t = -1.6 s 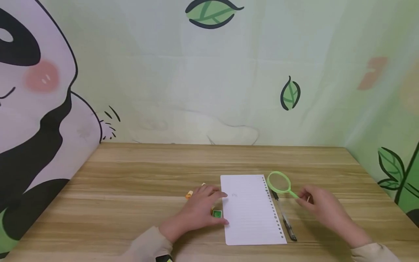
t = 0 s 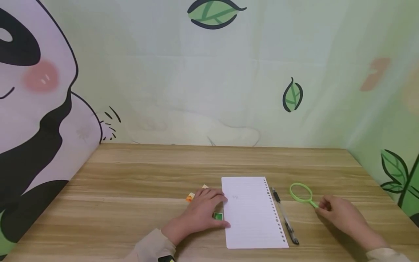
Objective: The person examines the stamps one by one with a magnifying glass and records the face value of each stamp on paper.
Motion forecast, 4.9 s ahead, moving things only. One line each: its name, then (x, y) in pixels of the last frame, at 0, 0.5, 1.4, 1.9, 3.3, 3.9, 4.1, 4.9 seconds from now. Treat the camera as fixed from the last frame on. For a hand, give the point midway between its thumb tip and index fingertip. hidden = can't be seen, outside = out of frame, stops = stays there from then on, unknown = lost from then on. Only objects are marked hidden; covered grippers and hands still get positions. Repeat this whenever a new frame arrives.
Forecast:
black and clear pen: (285, 215) (285, 215) (285, 215) (286, 215) (279, 185) (264, 180) (272, 179) (293, 177)
right hand: (308, 203) (305, 196) (275, 194) (268, 196) (270, 174) (257, 174) (255, 174) (250, 172)

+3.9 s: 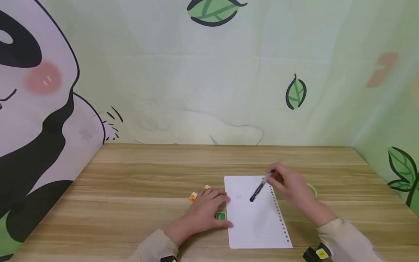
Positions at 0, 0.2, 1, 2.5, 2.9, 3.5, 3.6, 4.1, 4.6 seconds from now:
black and clear pen: (263, 185) (269, 184) (282, 178) (274, 193) stops
right hand: (260, 174) (257, 174) (253, 171) (243, 187) (244, 188) stops

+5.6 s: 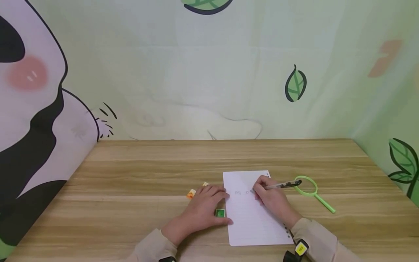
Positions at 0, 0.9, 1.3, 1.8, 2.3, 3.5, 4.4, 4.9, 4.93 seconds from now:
black and clear pen: (277, 186) (276, 185) (276, 184) (277, 185) (278, 184) (293, 178) (284, 194) (285, 199) (285, 199)
right hand: (248, 184) (249, 184) (250, 184) (249, 185) (248, 180) (258, 171) (274, 176) (277, 171) (277, 171)

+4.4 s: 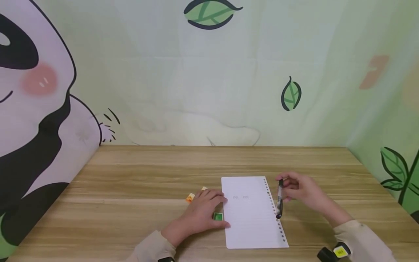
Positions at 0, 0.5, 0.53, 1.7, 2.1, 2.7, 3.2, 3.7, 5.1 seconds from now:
green magnifying glass: (310, 199) (310, 199) (310, 199) (310, 199) (310, 199) (310, 199) (310, 199) (310, 201) (287, 184)
black and clear pen: (280, 198) (282, 203) (282, 203) (290, 218) stops
left hand: (225, 206) (224, 206) (224, 206) (224, 205) (217, 197) (206, 198) (203, 205) stops
right hand: (271, 181) (274, 176) (274, 176) (271, 188) (270, 192) (284, 186) (301, 192) (305, 200) (284, 186)

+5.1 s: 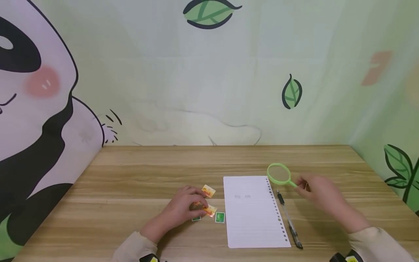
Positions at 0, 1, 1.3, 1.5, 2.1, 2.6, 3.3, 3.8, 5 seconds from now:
green magnifying glass: (289, 183) (239, 202) (231, 210) (229, 212) (226, 215) (226, 216) (247, 197) (273, 185) (306, 197)
left hand: (205, 205) (204, 205) (204, 205) (204, 204) (204, 202) (203, 203) (214, 197) (222, 200) (225, 204)
right hand: (286, 184) (243, 200) (236, 207) (233, 208) (230, 211) (230, 212) (250, 197) (272, 187) (300, 198)

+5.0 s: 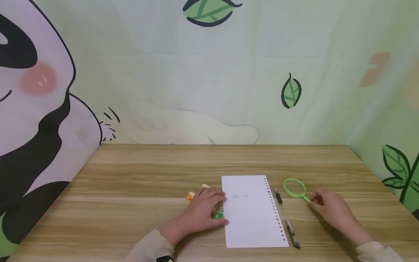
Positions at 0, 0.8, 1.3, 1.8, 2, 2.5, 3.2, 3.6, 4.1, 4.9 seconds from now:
black and clear pen: (287, 218) (287, 218) (287, 218) (287, 218) (286, 217) (287, 217) (283, 197) (272, 188) (271, 187) (278, 185)
right hand: (298, 198) (295, 190) (278, 191) (271, 195) (269, 196) (268, 197) (273, 180) (268, 178) (258, 178) (253, 175)

